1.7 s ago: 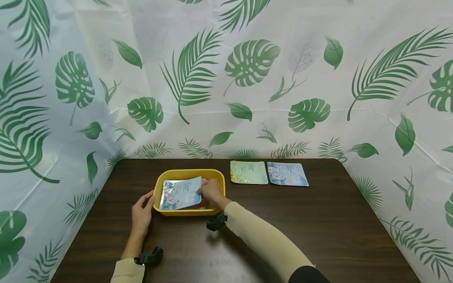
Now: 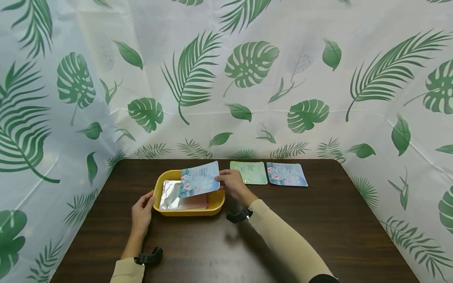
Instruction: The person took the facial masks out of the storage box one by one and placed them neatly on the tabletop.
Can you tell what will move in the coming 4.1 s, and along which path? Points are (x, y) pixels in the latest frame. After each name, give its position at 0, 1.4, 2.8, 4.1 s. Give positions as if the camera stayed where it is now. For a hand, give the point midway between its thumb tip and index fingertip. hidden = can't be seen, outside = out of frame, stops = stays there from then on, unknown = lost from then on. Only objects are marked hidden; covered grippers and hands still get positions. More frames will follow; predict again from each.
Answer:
blue floral facial mask packet: (200, 180) (245, 176) (251, 198) (252, 198)
right hand: (223, 176) (268, 177) (275, 198) (262, 183)

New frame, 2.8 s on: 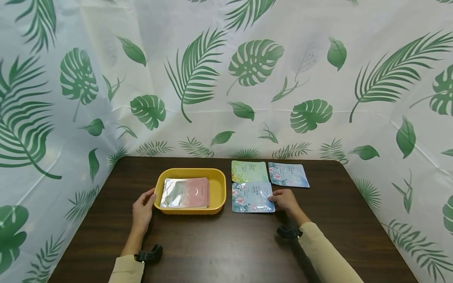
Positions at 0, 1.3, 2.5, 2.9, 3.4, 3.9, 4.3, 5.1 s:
right hand: (277, 198) (264, 183) (233, 172) (222, 175) (214, 182) (211, 192) stops

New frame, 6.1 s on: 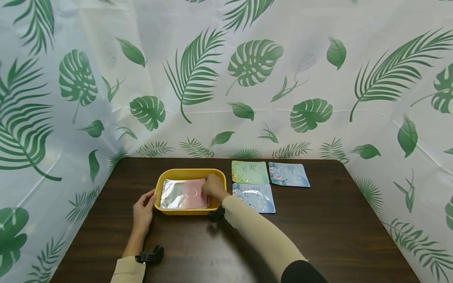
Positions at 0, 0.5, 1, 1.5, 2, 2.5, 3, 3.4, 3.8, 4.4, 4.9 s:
pink and silver facial mask packet: (185, 193) (185, 194) (184, 193) (185, 192) (190, 190) (196, 187) (201, 182) (207, 177) (215, 173) (232, 173) (249, 175)
right hand: (211, 186) (211, 189) (211, 190) (210, 190) (212, 181) (218, 178) (224, 174) (231, 169) (240, 166) (258, 167) (276, 171)

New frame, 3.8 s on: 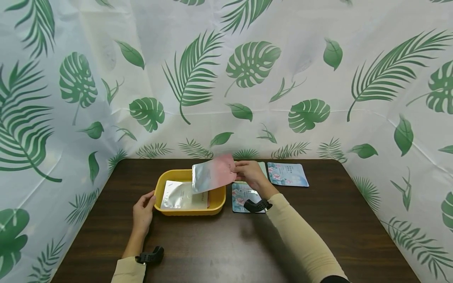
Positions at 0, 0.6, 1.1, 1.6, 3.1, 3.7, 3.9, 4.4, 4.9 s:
pink and silver facial mask packet: (214, 174) (231, 173) (248, 175) (266, 180) (296, 199) stops
right hand: (239, 166) (257, 167) (275, 171) (293, 177) (322, 198) (325, 199) (327, 193) (310, 182) (286, 175)

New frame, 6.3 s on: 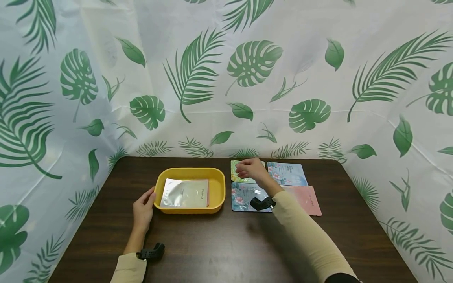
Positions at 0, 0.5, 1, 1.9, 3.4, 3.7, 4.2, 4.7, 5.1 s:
cream and silver facial mask packet: (184, 193) (184, 193) (184, 193) (184, 193) (182, 192) (183, 191) (184, 188) (187, 184) (192, 182)
right hand: (243, 166) (230, 168) (218, 174) (211, 189) (210, 186) (209, 188) (207, 181) (211, 177) (217, 176)

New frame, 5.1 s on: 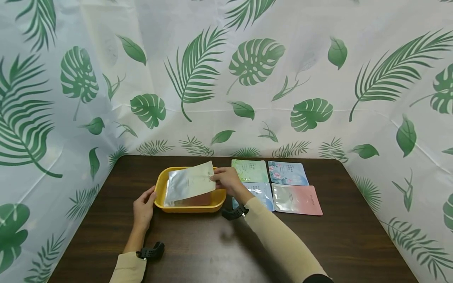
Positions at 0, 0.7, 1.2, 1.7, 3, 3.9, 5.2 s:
cream and silver facial mask packet: (193, 182) (206, 181) (228, 185) (248, 197) (258, 226) stops
right hand: (217, 176) (234, 175) (257, 182) (276, 195) (285, 224) (285, 211) (229, 178)

